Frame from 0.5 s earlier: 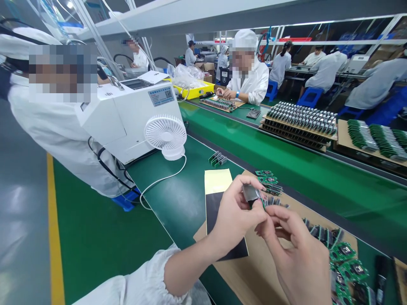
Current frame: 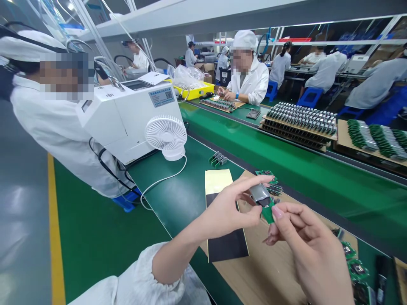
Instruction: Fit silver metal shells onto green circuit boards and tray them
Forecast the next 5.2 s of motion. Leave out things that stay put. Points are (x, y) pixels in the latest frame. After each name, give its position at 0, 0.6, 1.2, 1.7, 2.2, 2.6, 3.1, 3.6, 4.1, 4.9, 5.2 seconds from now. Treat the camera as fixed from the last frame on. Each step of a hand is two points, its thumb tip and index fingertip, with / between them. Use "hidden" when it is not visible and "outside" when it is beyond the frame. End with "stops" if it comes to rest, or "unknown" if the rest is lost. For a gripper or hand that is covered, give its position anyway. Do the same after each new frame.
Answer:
green circuit board with silver display module: (264, 202) (263, 203) (269, 205) (266, 207) (265, 207) (259, 196) (211, 153) stops
yellow backing sheet with black tape: (223, 208) (223, 208) (223, 208) (223, 208) (223, 208) (223, 208) (223, 208) (223, 208) (223, 208) (234, 221) (234, 225)
left hand: (264, 210)/(276, 181) (266, 205)/(279, 185) (270, 204)/(281, 198) (262, 209)/(284, 188) (261, 211)/(279, 192) (261, 197)/(255, 176) (215, 149)/(212, 149) (216, 148)/(213, 149) (215, 149)/(214, 148) (227, 200)/(229, 193) (235, 207)/(239, 198)
right hand: (275, 207)/(271, 215) (273, 210)/(272, 219) (279, 212)/(277, 217) (278, 212)/(274, 219) (276, 212)/(273, 219) (265, 206)/(261, 212) (250, 218)/(241, 210) (251, 219)/(239, 212) (251, 218)/(241, 212) (253, 204)/(254, 196) (263, 206)/(258, 199)

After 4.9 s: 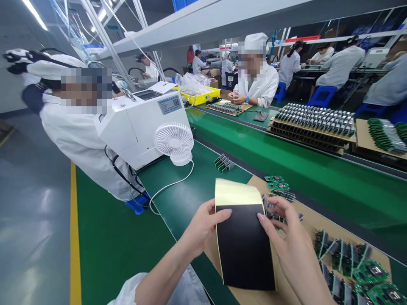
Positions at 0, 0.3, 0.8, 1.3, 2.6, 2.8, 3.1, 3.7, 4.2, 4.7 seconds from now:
yellow backing sheet with black tape: (243, 232) (243, 238) (237, 236) (233, 235) (237, 233) (238, 237) (237, 247) (218, 215) stops
small black tape strip: hidden hidden hidden hidden (266, 224) (266, 222) (284, 206) outside outside (290, 221)
green circuit board with silver display module: hidden hidden hidden hidden hidden hidden hidden (330, 274) (314, 268) (278, 221)
left hand: (235, 208)/(237, 200) (244, 217)/(248, 206) (240, 227)/(249, 219) (237, 233)/(248, 218) (242, 225)/(251, 209) (238, 220)/(245, 214) (233, 216)/(238, 214) (302, 250)/(291, 256) (327, 286)/(308, 248) (297, 237)/(278, 192)
right hand: (263, 213)/(263, 204) (274, 216)/(269, 209) (273, 220)/(269, 219) (275, 222)/(267, 220) (277, 218)/(274, 221) (274, 217)/(271, 221) (290, 208)/(294, 213) outside outside (300, 222)/(300, 226)

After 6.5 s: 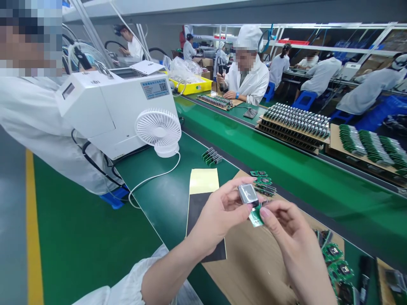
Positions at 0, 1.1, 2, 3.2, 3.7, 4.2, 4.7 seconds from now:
small black tape strip: (254, 204) (262, 205) (265, 205) (271, 206) (266, 201) (263, 204) (254, 197)
green circuit board with silver display module: (252, 203) (261, 205) (263, 206) (272, 208) (267, 199) (262, 201) (252, 193)
left hand: (261, 205)/(257, 182) (260, 204)/(268, 192) (268, 206)/(274, 192) (268, 214)/(282, 188) (260, 189)/(264, 173) (258, 194)/(260, 175) (256, 191)/(249, 172)
right hand: (261, 207)/(266, 211) (265, 209)/(265, 216) (269, 211)/(267, 222) (281, 212)/(276, 224) (276, 210)/(269, 211) (277, 208)/(271, 207) (272, 209)/(269, 217)

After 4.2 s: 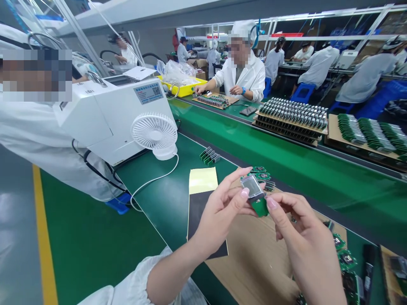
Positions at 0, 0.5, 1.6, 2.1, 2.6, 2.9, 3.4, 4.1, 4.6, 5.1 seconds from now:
small black tape strip: (257, 198) (246, 192) (252, 204) (267, 192) (260, 196) (272, 195) (250, 202) stops
green circuit board with silver display module: (255, 195) (244, 188) (247, 198) (243, 192) (232, 184) (240, 190) (250, 198) stops
left hand: (250, 189)/(252, 170) (247, 186)/(242, 167) (250, 190)/(244, 176) (254, 189)/(256, 186) (257, 199)/(252, 203) (252, 193)/(243, 166) (262, 209)/(253, 174) (262, 210)/(254, 178) (260, 207)/(255, 179) (256, 200)/(253, 179)
right hand: (270, 201)/(266, 201) (265, 203)/(264, 211) (254, 205)/(256, 210) (277, 199)/(277, 202) (268, 200)/(271, 197) (279, 201)/(280, 205) (259, 203)/(260, 212) (259, 204)/(259, 216) (259, 203)/(259, 214) (257, 202)/(258, 211)

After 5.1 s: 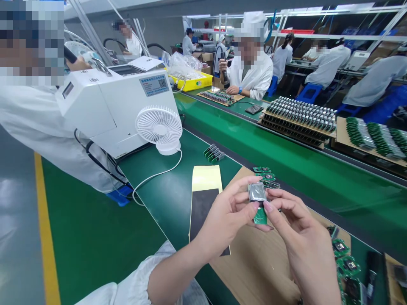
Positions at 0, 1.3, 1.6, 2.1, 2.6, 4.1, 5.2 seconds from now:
small black tape strip: (259, 204) (251, 196) (253, 194) (263, 196) (262, 197) (264, 199) (266, 215)
green circuit board with silver display module: (258, 201) (247, 189) (250, 189) (262, 193) (262, 196) (263, 198) (266, 212)
left hand: (267, 202)/(263, 180) (258, 190)/(245, 175) (260, 190)/(249, 171) (263, 194)/(263, 170) (262, 197)/(262, 174) (261, 199)/(263, 174) (269, 215)/(271, 192)
right hand: (266, 204)/(266, 213) (249, 207)/(243, 214) (252, 207)/(251, 223) (264, 214)/(262, 231) (267, 215)/(263, 232) (264, 221)/(264, 242) (268, 210)/(263, 230)

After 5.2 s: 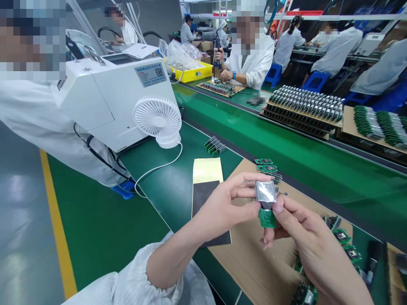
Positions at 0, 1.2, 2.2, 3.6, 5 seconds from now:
yellow backing sheet with black tape: (206, 193) (206, 193) (206, 193) (206, 193) (218, 210)
green circuit board with silver display module: (266, 202) (273, 200) (270, 207) (205, 134) (204, 139)
left hand: (270, 204)/(272, 182) (274, 202)/(277, 169) (271, 207)/(273, 187) (210, 131)/(207, 131) (219, 185)/(216, 177)
right hand: (269, 200)/(263, 220) (277, 201)/(276, 229) (273, 202)/(280, 231) (258, 220)/(248, 212) (247, 211)/(239, 208)

